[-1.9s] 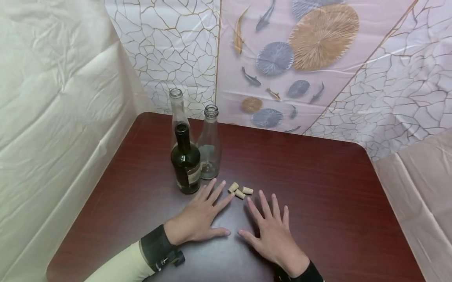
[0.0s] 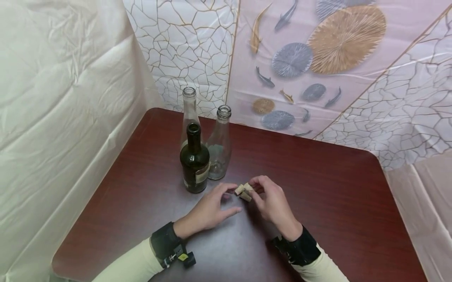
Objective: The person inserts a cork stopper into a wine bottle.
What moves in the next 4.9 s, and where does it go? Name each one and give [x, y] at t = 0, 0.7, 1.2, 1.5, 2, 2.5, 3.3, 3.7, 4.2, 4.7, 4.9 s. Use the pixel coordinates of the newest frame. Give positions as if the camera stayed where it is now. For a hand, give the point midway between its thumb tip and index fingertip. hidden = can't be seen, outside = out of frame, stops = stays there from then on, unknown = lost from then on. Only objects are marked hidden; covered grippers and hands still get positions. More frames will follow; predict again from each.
tan cork stopper: [249, 188] [245, 192] [246, 194] [246, 195] [248, 201] [248, 201] [242, 200] [242, 202] [241, 204] [235, 191] [227, 183]
left hand: [244, 197] [249, 195] [248, 197] [247, 198] [247, 203] [248, 202] [215, 162] [197, 136] [199, 138] [201, 142] [201, 142]
right hand: [253, 188] [253, 194] [254, 197] [253, 197] [250, 198] [251, 200] [250, 199] [250, 202] [248, 201] [239, 190] [230, 182]

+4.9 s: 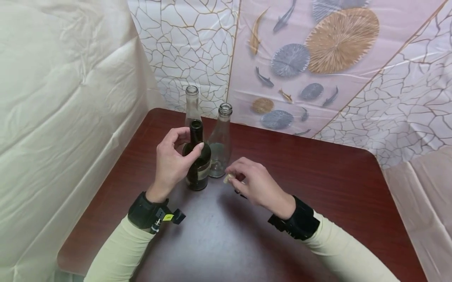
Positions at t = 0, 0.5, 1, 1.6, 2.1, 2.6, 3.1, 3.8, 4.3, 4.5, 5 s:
tan cork stopper: [228, 179] [219, 164] [215, 148] [209, 128] [199, 116] [193, 120] stops
right hand: [231, 178] [223, 163] [218, 147] [211, 125] [201, 111] [195, 116] [193, 119] [193, 118] [195, 119] [197, 121] [198, 123]

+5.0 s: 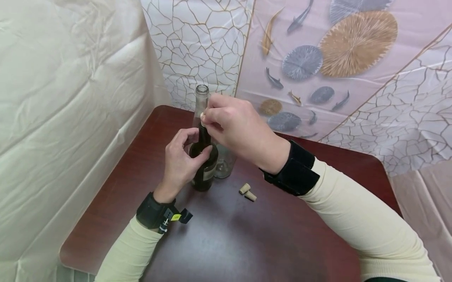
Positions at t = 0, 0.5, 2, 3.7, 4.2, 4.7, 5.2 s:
dark green wine bottle: [203, 159] [205, 158] [194, 161] [173, 156] stops
tan cork stopper: [203, 119] [204, 118] [189, 123] [161, 116] stops
left hand: [211, 141] [211, 140] [199, 145] [188, 170] [229, 193] [224, 191] [224, 191]
right hand: [210, 123] [212, 121] [270, 155] [293, 171] [290, 178] [286, 181] [262, 186]

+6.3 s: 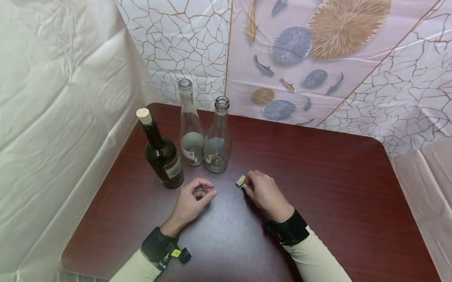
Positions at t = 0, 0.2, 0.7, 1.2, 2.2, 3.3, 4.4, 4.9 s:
tan cork stopper: [246, 184] [246, 183] [243, 183] [242, 184] [240, 193] [240, 191] [243, 190] [244, 191]
left hand: [219, 190] [225, 190] [246, 191] [247, 191] [239, 192] [225, 148] [229, 122] [233, 128]
right hand: [250, 185] [249, 186] [249, 184] [247, 186] [244, 192] [248, 191] [251, 190] [252, 191]

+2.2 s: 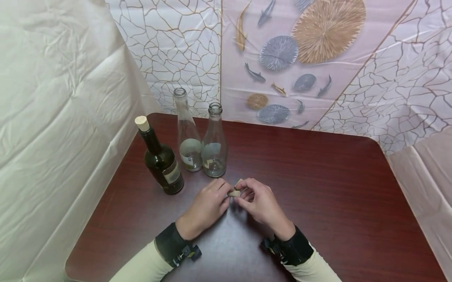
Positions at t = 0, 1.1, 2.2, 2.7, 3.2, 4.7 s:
clear glass bottle: [214, 145] [214, 145] [217, 144] [220, 148] [223, 154] [224, 155]
tan cork stopper: [235, 193] [235, 192] [238, 191] [239, 192] [241, 194] [239, 151]
left hand: [235, 193] [218, 150] [222, 126] [226, 132] [230, 138] [231, 141]
right hand: [240, 193] [243, 192] [246, 191] [247, 192] [247, 194] [243, 149]

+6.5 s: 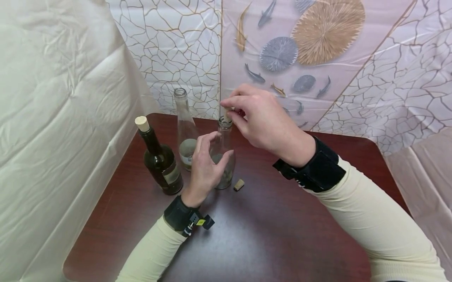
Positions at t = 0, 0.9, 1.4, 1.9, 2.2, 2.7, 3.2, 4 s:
right hand: [227, 110] [224, 118] [225, 113] [228, 114] [229, 116] [229, 117] [230, 116] [258, 119]

